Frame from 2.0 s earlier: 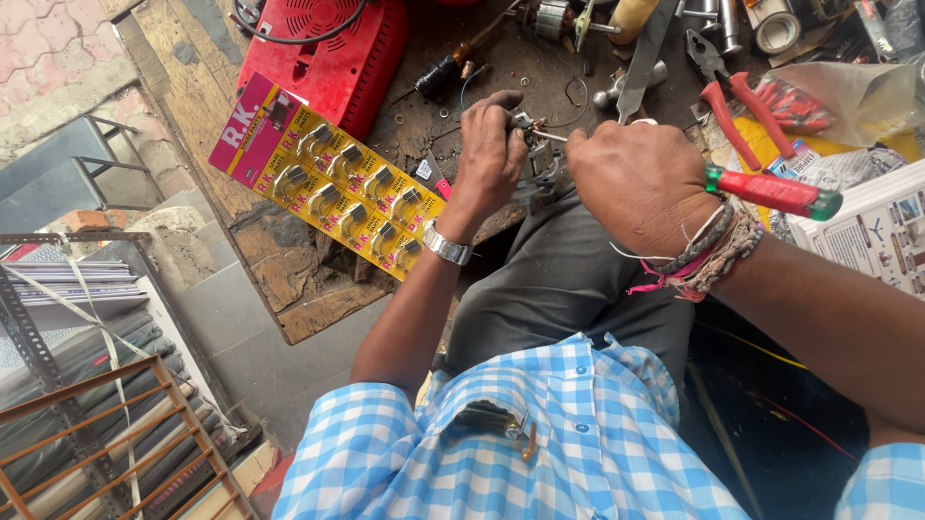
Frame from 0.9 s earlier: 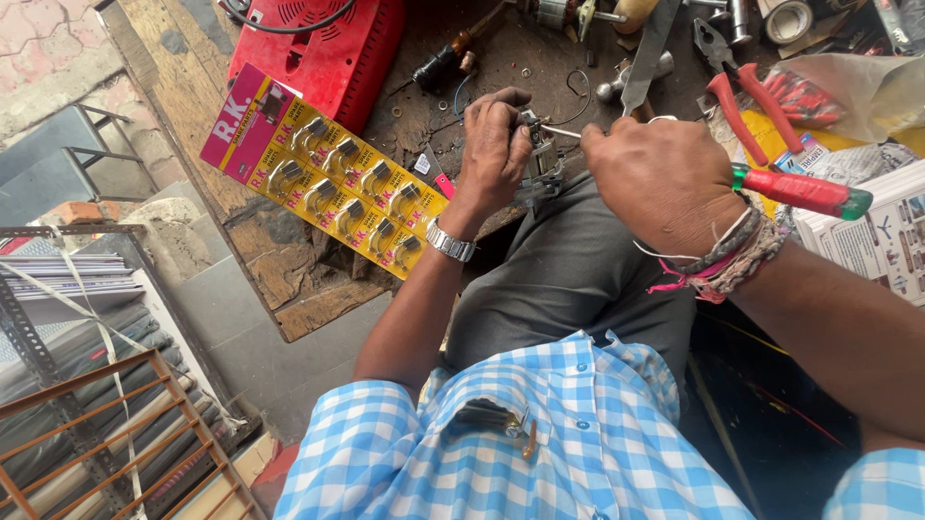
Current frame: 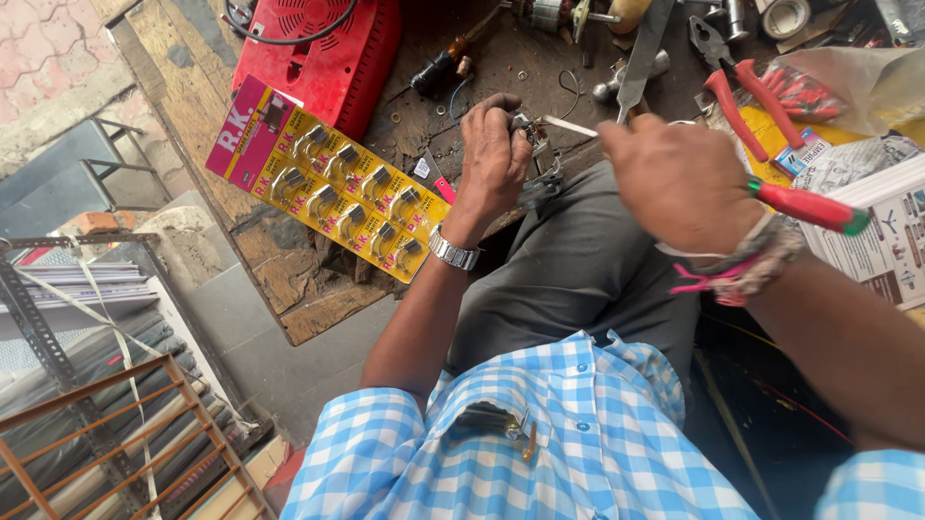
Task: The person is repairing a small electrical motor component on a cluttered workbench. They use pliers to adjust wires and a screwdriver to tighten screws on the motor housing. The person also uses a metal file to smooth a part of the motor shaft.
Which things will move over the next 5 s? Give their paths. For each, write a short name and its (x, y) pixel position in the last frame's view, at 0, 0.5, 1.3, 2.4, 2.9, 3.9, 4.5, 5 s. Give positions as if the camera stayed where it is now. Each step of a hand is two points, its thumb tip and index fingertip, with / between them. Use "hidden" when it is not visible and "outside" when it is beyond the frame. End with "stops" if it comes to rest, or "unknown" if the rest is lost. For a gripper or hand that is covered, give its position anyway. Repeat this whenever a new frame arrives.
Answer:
small metal electric motor: (533, 159) (538, 155) (533, 161) (532, 171) (532, 169) (531, 180) stops
long screwdriver with red and green handle: (730, 178) (604, 138) (591, 151) (584, 155) (583, 155) (577, 161) (569, 165) (585, 149)
left hand: (521, 133)/(515, 122) (526, 140)/(520, 131) (525, 152)/(508, 152) (525, 163)/(514, 152) (523, 164)/(515, 159) (517, 167)/(510, 158) (521, 160)/(511, 159) (517, 157)/(510, 136)
right hand: (620, 155)/(625, 149) (543, 137)/(543, 121) (542, 152)/(539, 134) (541, 153)/(536, 139) (540, 156)/(535, 139) (544, 163)/(535, 143) (540, 161)/(530, 140) (547, 148)/(539, 125)

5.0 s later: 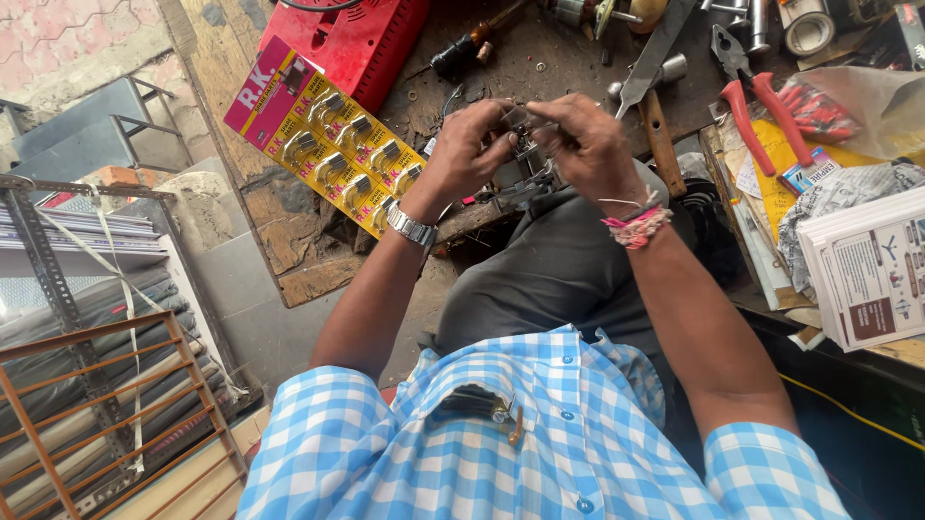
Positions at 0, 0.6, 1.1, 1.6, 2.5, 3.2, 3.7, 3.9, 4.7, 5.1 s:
long screwdriver with red and green handle: (575, 137) (663, 181) (711, 208) (690, 212) (702, 207) (597, 251) (582, 235) (602, 250) (710, 124) (777, 46)
left hand: (511, 141)/(506, 119) (515, 147)/(526, 130) (512, 165)/(501, 161) (512, 165)/(500, 162) (514, 165)/(500, 162) (519, 165)/(503, 163) (517, 164)/(505, 161) (517, 165)/(501, 164) (519, 162)/(509, 157) (521, 156)/(511, 148)
right hand: (538, 132)/(531, 108) (594, 164)/(584, 119) (607, 185)/(589, 146) (592, 183)/(566, 161) (615, 166)/(597, 140) (580, 204)/(582, 159) (560, 214)/(549, 173) (580, 204)/(576, 165) unknown

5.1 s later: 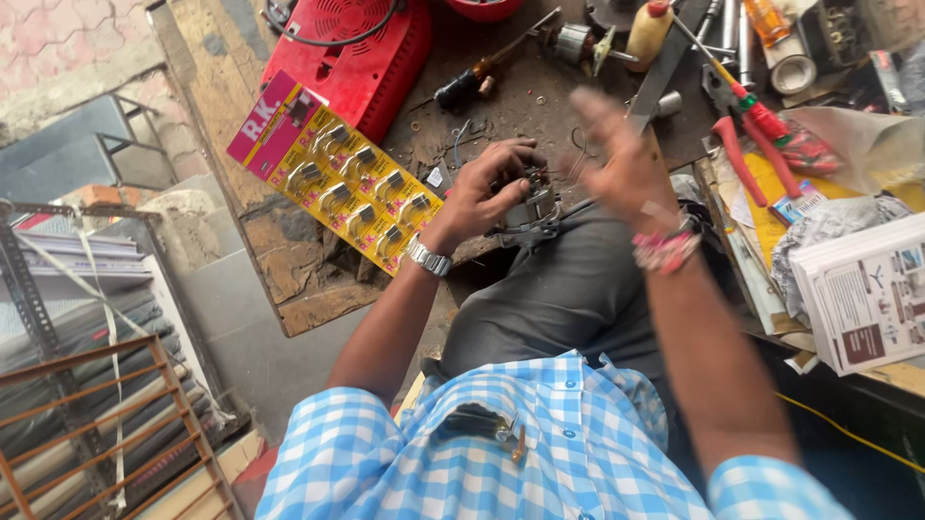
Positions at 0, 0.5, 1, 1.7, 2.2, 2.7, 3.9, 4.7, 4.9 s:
small metal electric motor: (526, 199) (537, 180) (533, 154) (521, 157) (523, 158) (525, 159) (508, 166) (524, 163) (525, 164)
left hand: (529, 184)/(518, 177) (532, 170)/(524, 164) (526, 122)/(524, 121) (518, 116)/(515, 107) (521, 118)/(519, 108) (526, 117)/(523, 106) (488, 117)/(493, 109) (518, 114)/(515, 106) (516, 118)/(517, 109)
right hand: (560, 167)/(584, 101) (526, 202)/(536, 128) (529, 150)/(539, 105) (530, 141)/(535, 107) (531, 143)/(535, 110) (532, 141)/(538, 108) (495, 140)/(508, 109) (530, 136)/(531, 106) (529, 137)/(533, 104)

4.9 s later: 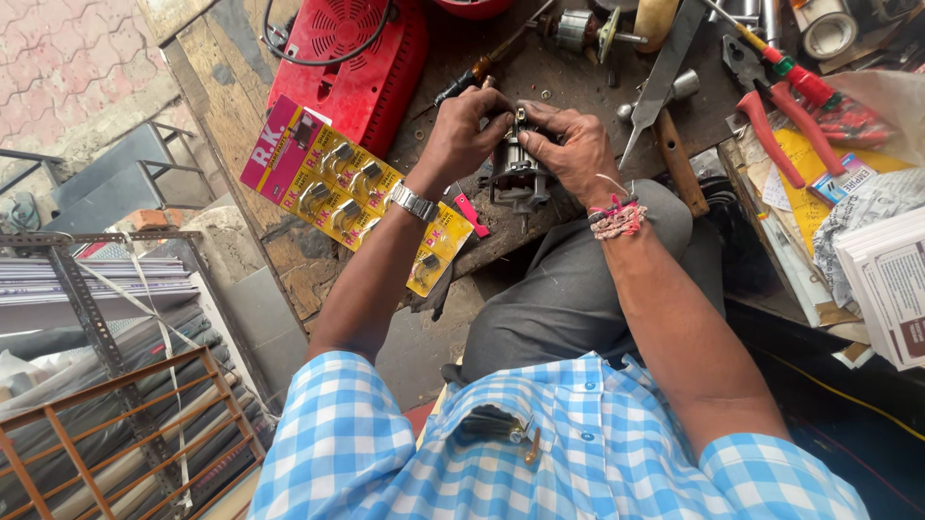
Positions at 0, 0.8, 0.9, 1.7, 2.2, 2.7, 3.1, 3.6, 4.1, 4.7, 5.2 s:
small metal electric motor: (519, 163) (523, 151) (522, 150) (531, 148) (535, 147) (540, 149) stops
long screwdriver with red and green handle: (772, 55) (772, 55) (772, 55) (772, 55) (753, 52) (745, 16) (640, 28) (676, 37) (618, 29) (633, 26) (626, 10)
left hand: (508, 117)/(508, 109) (511, 108)/(505, 104) (510, 108)/(508, 103) (521, 99)/(524, 96) (523, 99)/(524, 96) (526, 99)/(526, 94) (527, 100)/(528, 96) (528, 101)/(529, 96) (530, 104)/(530, 100) (532, 95)/(530, 91) (532, 103)/(530, 97)
right hand: (520, 136)/(523, 103) (528, 127)/(535, 100) (529, 125)/(535, 100) (547, 116)/(552, 94) (756, 73)/(785, 59) (803, 17)/(840, 14) (604, 60)/(614, 48) (586, 63)/(599, 62) (562, 60)/(573, 54) (568, 64)/(572, 63) (563, 60)/(576, 18)

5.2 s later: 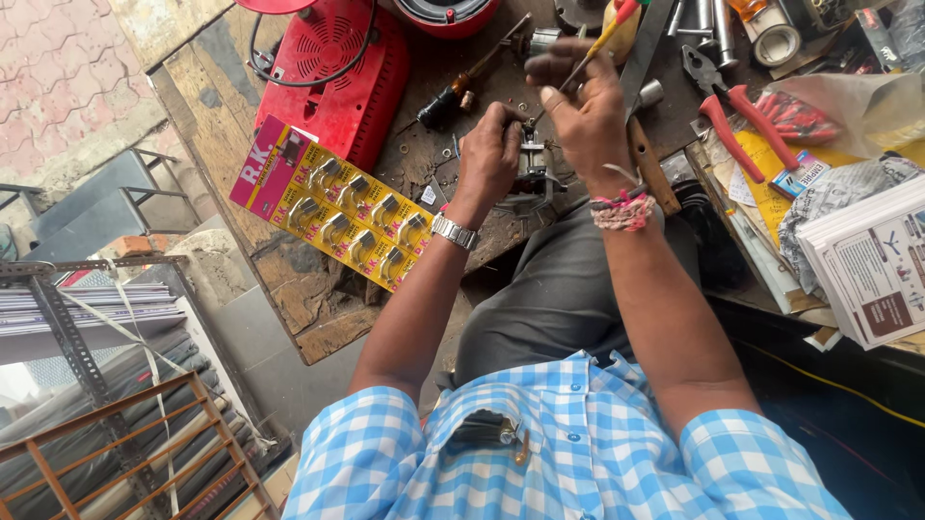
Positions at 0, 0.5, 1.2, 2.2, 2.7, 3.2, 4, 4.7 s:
small metal electric motor: (529, 169) (529, 168) (532, 166) (530, 165) (540, 178) (543, 178) (526, 175) (497, 170)
long screwdriver with red and green handle: (604, 36) (597, 48) (616, 61) hidden hidden hidden (734, 78) (642, 95)
left hand: (518, 122)/(516, 116) (519, 122)/(517, 117) (520, 123)/(519, 118) (519, 122)/(520, 119) (548, 133)/(543, 132) (553, 134)/(545, 131) (531, 126)/(526, 124) (483, 138)/(473, 135)
right hand: (546, 81)/(556, 43) outside outside/(683, 15) unknown

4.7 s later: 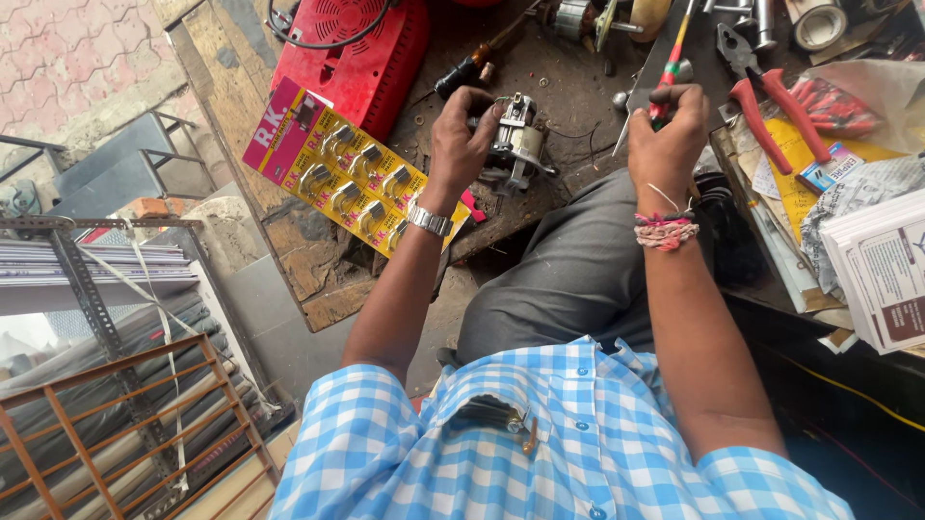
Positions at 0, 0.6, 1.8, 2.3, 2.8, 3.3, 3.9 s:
small metal electric motor: (512, 144) (496, 145) (497, 131) (525, 130) (528, 143) stops
long screwdriver with red and green handle: (671, 69) (720, 34) (724, 23) (724, 23) (724, 23) (721, 38) (807, 39)
left hand: (499, 109)/(489, 106) (476, 98)/(479, 106) (512, 145)/(474, 60) (516, 149)/(483, 61) (537, 135)/(548, 109) (523, 126)/(522, 112) (523, 124)/(524, 115)
right hand: (638, 112)/(658, 101) (639, 113)/(658, 76) (582, 116)/(587, 94) (540, 154)/(553, 121) (573, 142)/(581, 114) (722, 31)/(738, 26) (797, 76)/(819, 60)

